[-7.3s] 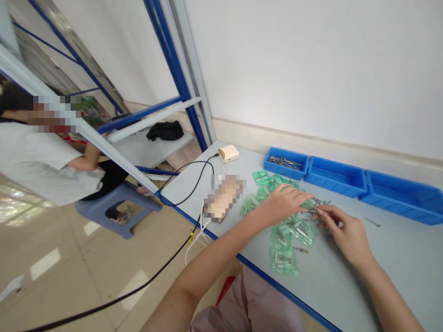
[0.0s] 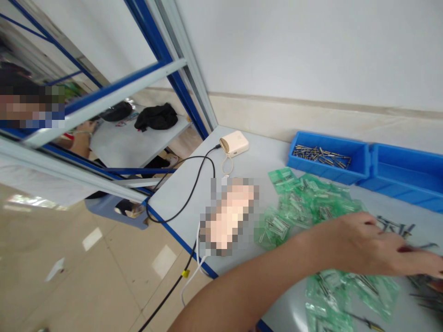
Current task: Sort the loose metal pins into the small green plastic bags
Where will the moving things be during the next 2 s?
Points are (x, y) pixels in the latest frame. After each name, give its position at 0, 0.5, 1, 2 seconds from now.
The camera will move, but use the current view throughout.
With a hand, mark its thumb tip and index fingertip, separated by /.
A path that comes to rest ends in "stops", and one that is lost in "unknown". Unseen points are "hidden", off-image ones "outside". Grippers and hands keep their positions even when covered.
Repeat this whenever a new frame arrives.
left hand: (425, 261)/(410, 261) (380, 183)/(354, 187) (244, 186)/(247, 169) (230, 199)/(237, 186)

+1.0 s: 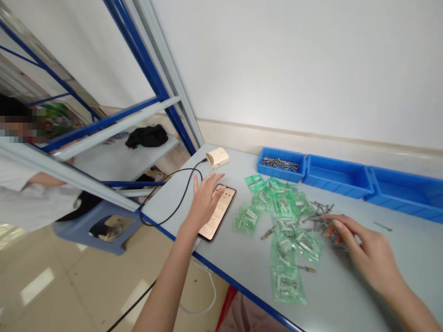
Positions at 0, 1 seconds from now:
left hand: (224, 186)/(226, 175) (215, 198)/(220, 190)
right hand: (333, 225)/(323, 221) (339, 227)/(332, 223)

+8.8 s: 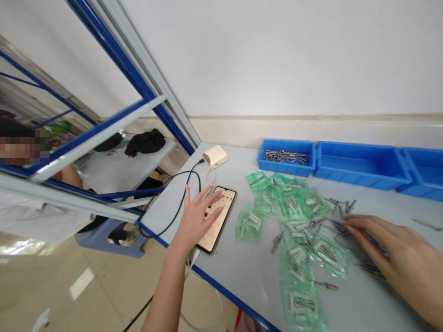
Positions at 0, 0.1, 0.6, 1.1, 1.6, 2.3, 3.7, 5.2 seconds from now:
thin metal pin: hidden hidden hidden hidden (345, 206) (350, 212) (354, 216) (359, 213)
left hand: (223, 206)/(224, 196) (221, 206)/(222, 196) (222, 209)/(225, 194) (333, 204)/(331, 198) (336, 207)/(335, 204) (345, 213)/(335, 209) (349, 215)/(343, 213) (349, 213)/(350, 203)
right hand: (357, 240)/(346, 228) (359, 234)/(350, 220) (401, 216)/(387, 204) (356, 211)/(345, 202) (356, 210)/(352, 212) (358, 218)/(351, 207) (367, 218)/(354, 215) (373, 222)/(361, 221)

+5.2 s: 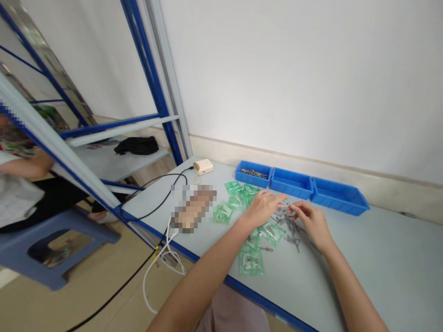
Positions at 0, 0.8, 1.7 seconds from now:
left hand: (283, 205)/(284, 201) (285, 206)/(277, 208) (290, 208)/(284, 206)
right hand: (291, 206)/(289, 211) (302, 204)/(299, 192) (288, 211)/(289, 210)

